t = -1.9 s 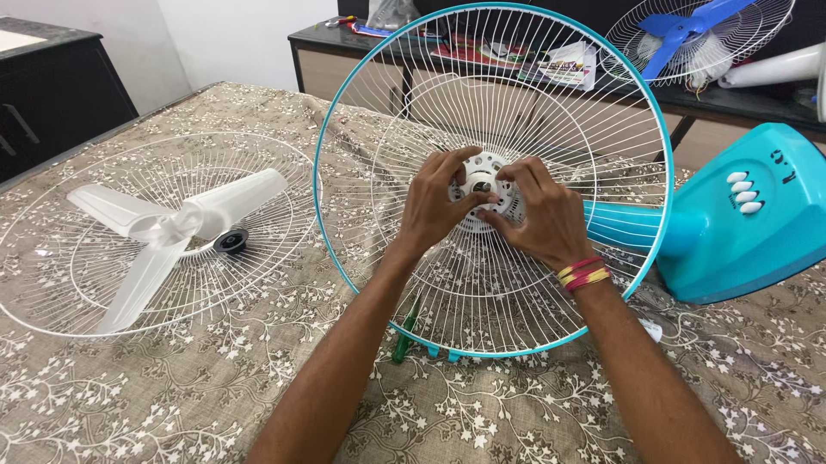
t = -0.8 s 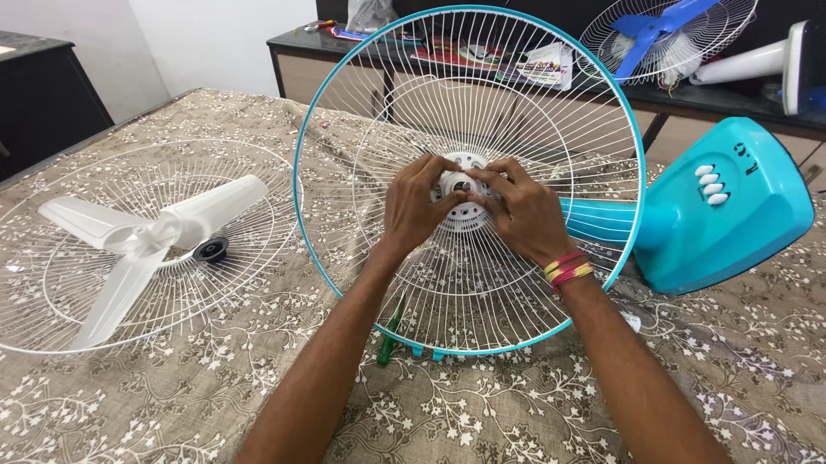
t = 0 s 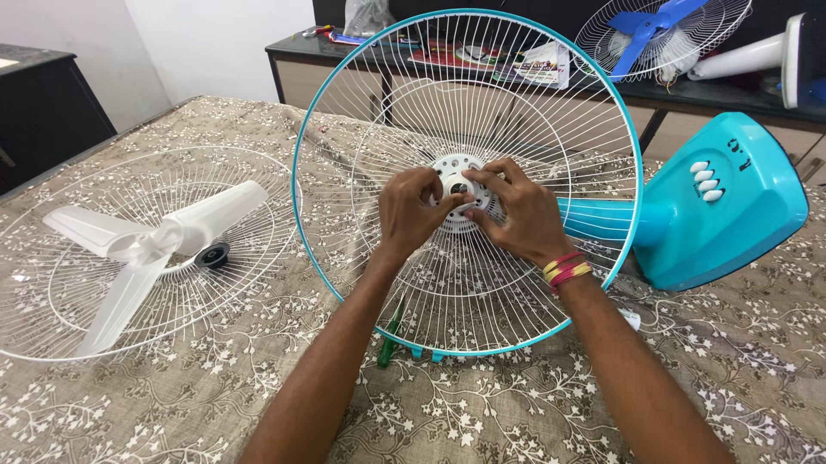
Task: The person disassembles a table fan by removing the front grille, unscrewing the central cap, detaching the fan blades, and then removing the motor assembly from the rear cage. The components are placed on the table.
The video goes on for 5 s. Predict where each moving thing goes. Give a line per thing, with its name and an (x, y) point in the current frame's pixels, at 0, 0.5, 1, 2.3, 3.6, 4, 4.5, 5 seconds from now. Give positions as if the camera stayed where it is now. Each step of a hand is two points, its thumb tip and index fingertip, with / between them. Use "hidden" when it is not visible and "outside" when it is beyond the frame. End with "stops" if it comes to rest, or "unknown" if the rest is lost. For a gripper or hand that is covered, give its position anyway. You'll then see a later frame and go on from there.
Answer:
left hand: (468, 200)/(437, 195) (468, 199)/(458, 172) (469, 200)/(446, 181) (465, 198)/(440, 197) (467, 200)/(438, 201) (472, 198)/(457, 173) (476, 196)/(445, 204) (476, 195)/(461, 177)
right hand: (460, 217)/(467, 175) (475, 211)/(469, 177) (480, 194)/(468, 175) (477, 205)/(480, 173) (475, 203)/(468, 176) (484, 191)/(482, 179) (472, 212)/(477, 174) (489, 189)/(484, 172)

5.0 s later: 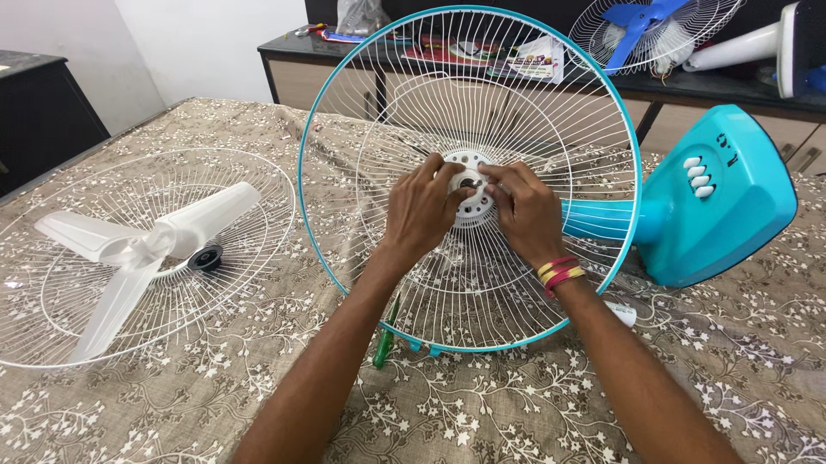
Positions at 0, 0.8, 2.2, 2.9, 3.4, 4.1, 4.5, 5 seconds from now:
left hand: (473, 192)/(457, 175) (473, 194)/(454, 173) (474, 196)/(447, 200) (472, 194)/(457, 174) (472, 197)/(445, 210) (474, 196)/(449, 192) (473, 195)/(446, 204) (474, 196)/(449, 185)
right hand: (485, 186)/(480, 169) (486, 191)/(479, 173) (493, 186)/(493, 182) (491, 183)/(493, 177) (484, 203)/(481, 176) (492, 185)/(488, 174) (482, 204)/(475, 174) (491, 185)/(498, 182)

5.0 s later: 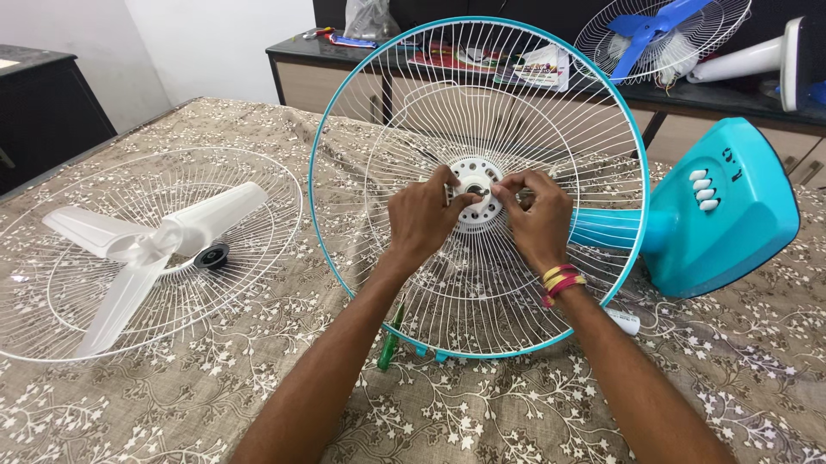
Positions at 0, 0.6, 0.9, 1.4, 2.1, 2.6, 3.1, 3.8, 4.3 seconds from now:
teal-rimmed rear fan grille: (478, 189) (478, 189) (478, 189) (478, 189) (478, 189) (481, 202) stops
left hand: (477, 200)/(453, 189) (477, 199)/(454, 180) (478, 197)/(462, 174) (450, 189)/(451, 173) (471, 224)/(467, 174) (478, 212)/(467, 170) (470, 224)/(482, 158) (457, 226)/(465, 187) (458, 217)/(460, 187)
right hand: (496, 190)/(502, 187) (458, 220)/(481, 178) (464, 207)/(483, 176) (479, 210)/(463, 179) (479, 202)/(479, 187) (486, 186)/(490, 172) (489, 188)/(489, 177) (491, 195)/(490, 188) (495, 192)/(493, 186)

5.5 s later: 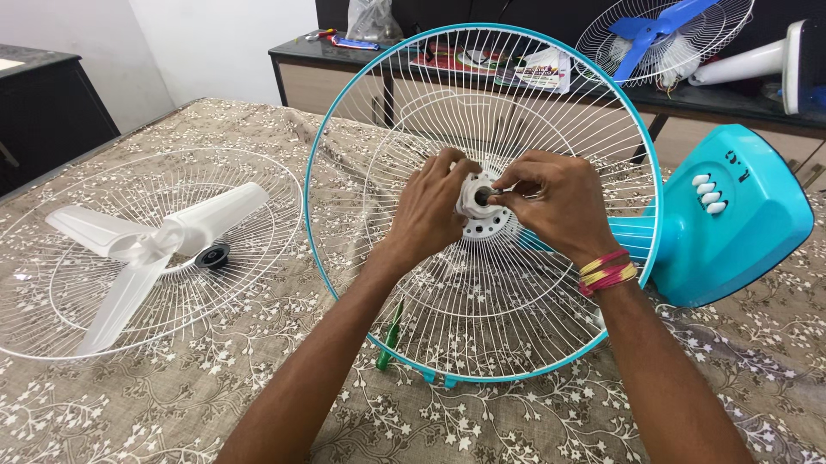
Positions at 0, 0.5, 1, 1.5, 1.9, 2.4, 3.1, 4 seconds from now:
left hand: (468, 223)/(472, 176) (470, 229)/(481, 167) (468, 225)/(478, 173) (465, 226)/(475, 178) (454, 219)/(455, 197) (473, 235)/(484, 169) (456, 224)/(458, 190) (476, 223)/(484, 190)

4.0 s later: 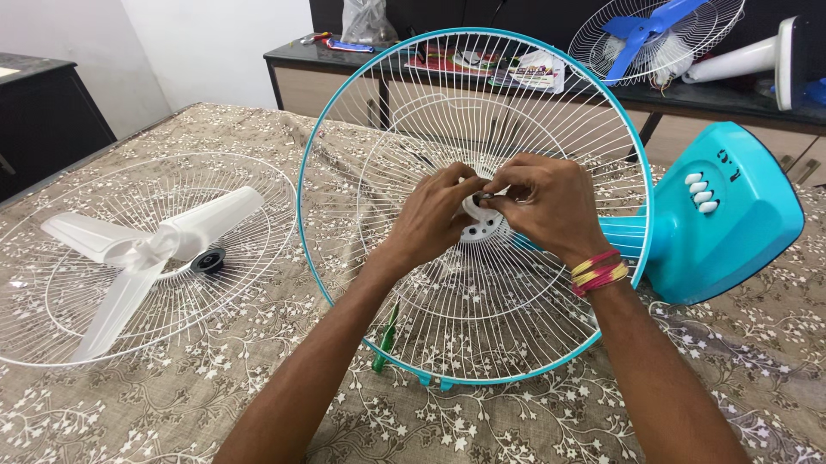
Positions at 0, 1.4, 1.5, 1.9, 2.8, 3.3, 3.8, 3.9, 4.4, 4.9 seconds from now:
teal-rimmed rear fan grille: (476, 209) (474, 217) (474, 219) (482, 230) (481, 256) stops
white plastic lock nut: (476, 204) (481, 213) (483, 215) (490, 228) (494, 263) (473, 194) (330, 137) (331, 138) (353, 129) (357, 123)
teal table fan body with motor: (662, 235) (662, 235) (662, 235) (662, 235) (662, 235) (662, 235) (662, 235) (662, 235) (644, 254) (656, 254)
left hand: (476, 223)/(483, 190) (490, 212)/(486, 198) (492, 214)/(487, 200) (494, 229)/(499, 209) (484, 266)/(495, 255) (472, 208)/(469, 194) (343, 158)/(321, 134) (345, 160)/(328, 141) (356, 145)/(344, 134) (358, 137)/(349, 129)
right hand: (486, 201)/(490, 194) (492, 207)/(496, 201) (492, 208)/(495, 205) (508, 211)/(500, 212) (553, 180)/(545, 180) (586, 150)/(595, 141) (646, 143)/(668, 130) (676, 149)/(712, 133) (702, 170)/(715, 162) (723, 167)/(717, 161)

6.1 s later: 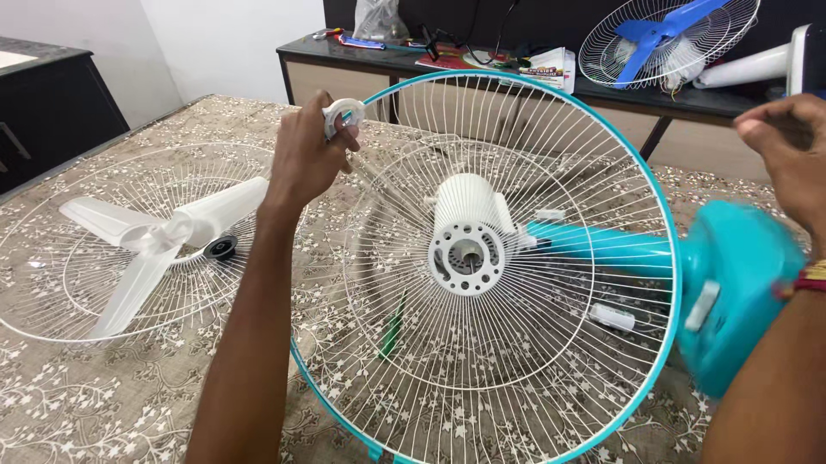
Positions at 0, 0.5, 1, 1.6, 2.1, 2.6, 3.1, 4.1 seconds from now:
teal-rimmed rear fan grille: (471, 262) (458, 267) (434, 248) (410, 221) (461, 131) (392, 139) (345, 154) (354, 172)
white plastic lock nut: (343, 117) (337, 135) (300, 135) (242, 140) (264, 205) (168, 273) (72, 304) (312, 199)
left hand: (354, 128)/(341, 123) (344, 142)/(337, 138) (302, 144)/(298, 134) (253, 145)/(250, 143) (304, 235)/(266, 219) (179, 307)/(170, 281) (89, 344)/(61, 315) (319, 213)/(302, 195)
right hand: (743, 130)/(742, 129) (604, 205)/(621, 172) (593, 207)/(622, 223) (583, 170)/(569, 146) (607, 150)/(611, 149) (467, 147)/(485, 150) (388, 175)/(431, 187) (378, 230)/(391, 231)

